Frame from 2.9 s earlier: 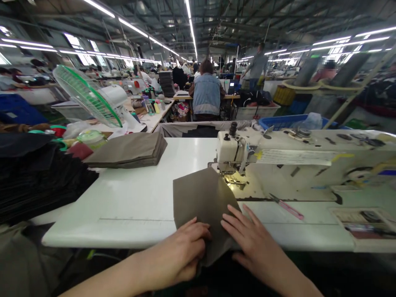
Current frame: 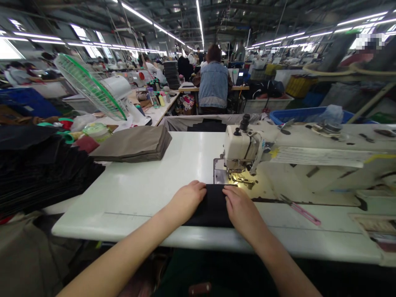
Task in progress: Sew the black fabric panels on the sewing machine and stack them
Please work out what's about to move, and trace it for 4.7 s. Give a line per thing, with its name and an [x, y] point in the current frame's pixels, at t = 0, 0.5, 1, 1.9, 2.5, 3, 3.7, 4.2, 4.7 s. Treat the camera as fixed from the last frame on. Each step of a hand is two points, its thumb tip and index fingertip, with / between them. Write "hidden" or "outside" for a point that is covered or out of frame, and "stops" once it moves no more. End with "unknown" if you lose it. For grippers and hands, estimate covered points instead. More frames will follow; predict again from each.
black and olive fabric panel: [210, 205] [206, 208] [204, 192] [206, 189] [205, 167] [204, 162] [202, 162] [192, 158] [201, 194]
left hand: [204, 196]/[210, 193] [220, 209]/[223, 190] [226, 201]/[230, 181] [223, 226]/[238, 216] [223, 195]/[231, 187] [223, 186]/[231, 177] [221, 184]/[222, 169] [187, 155]/[189, 151] [204, 206]/[209, 194]
right hand: [229, 197]/[218, 191] [237, 210]/[232, 200] [233, 196]/[230, 188] [240, 223]/[233, 209] [234, 189]/[230, 185] [236, 197]/[232, 187] [243, 198]/[239, 191] [243, 201]/[240, 193] [228, 202]/[223, 191]

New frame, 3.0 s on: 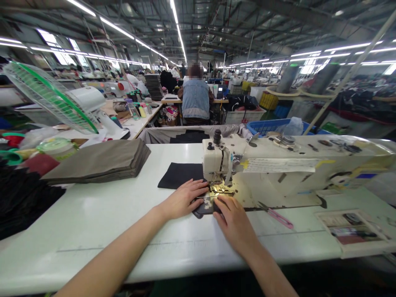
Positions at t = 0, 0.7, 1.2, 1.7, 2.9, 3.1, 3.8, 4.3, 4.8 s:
black and olive fabric panel: [184, 177] [183, 177] [171, 173] [181, 213] [188, 208] [189, 206] [189, 208] [187, 206] [187, 186]
left hand: [204, 201]/[212, 191] [202, 199]/[204, 183] [165, 171]/[168, 166] [184, 227]/[190, 212] [205, 216]/[212, 195] [204, 214]/[212, 193] [190, 214]/[189, 192] [207, 247]/[219, 230] [205, 214]/[213, 203]
right hand: [217, 211]/[213, 201] [224, 212]/[220, 204] [224, 214]/[221, 207] [208, 218]/[203, 206] [217, 213]/[210, 204] [217, 212]/[210, 204] [214, 247]/[211, 223] [223, 242]/[215, 230] [217, 209]/[213, 203]

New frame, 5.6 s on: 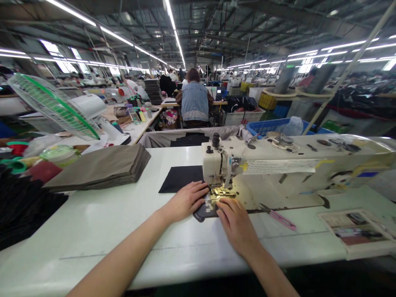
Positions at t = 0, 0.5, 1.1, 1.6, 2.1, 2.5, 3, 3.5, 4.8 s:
black and olive fabric panel: [184, 179] [184, 179] [184, 179] [181, 180] outside stops
black and olive fabric panel: [100, 165] [100, 165] [100, 165] [100, 165] [100, 165] [95, 167] [95, 169] [97, 165] [203, 239]
left hand: [205, 200]/[212, 191] [205, 200]/[212, 192] [205, 201]/[212, 192] [201, 201]/[202, 187] [144, 171]/[148, 169] [127, 169]/[124, 167] [127, 170]/[123, 173] [117, 168]/[115, 173] [165, 295]/outside
right hand: [220, 210]/[215, 205] [234, 175]/[231, 184] [227, 204]/[224, 211] [226, 209]/[223, 215] [224, 219]/[223, 219] [224, 219]/[224, 219] [224, 219]/[224, 219] [224, 220]/[224, 220] [247, 276]/[223, 270]

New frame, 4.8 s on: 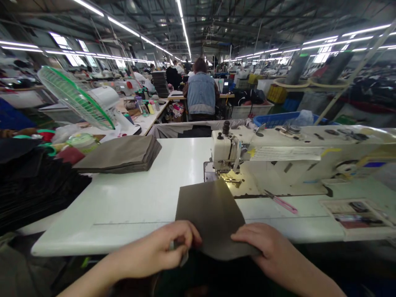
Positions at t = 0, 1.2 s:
black and olive fabric panel: [210, 216] [205, 206]
left hand: [182, 249]/[186, 250] [192, 193]/[188, 196]
right hand: [249, 243]/[228, 237] [229, 195]/[224, 193]

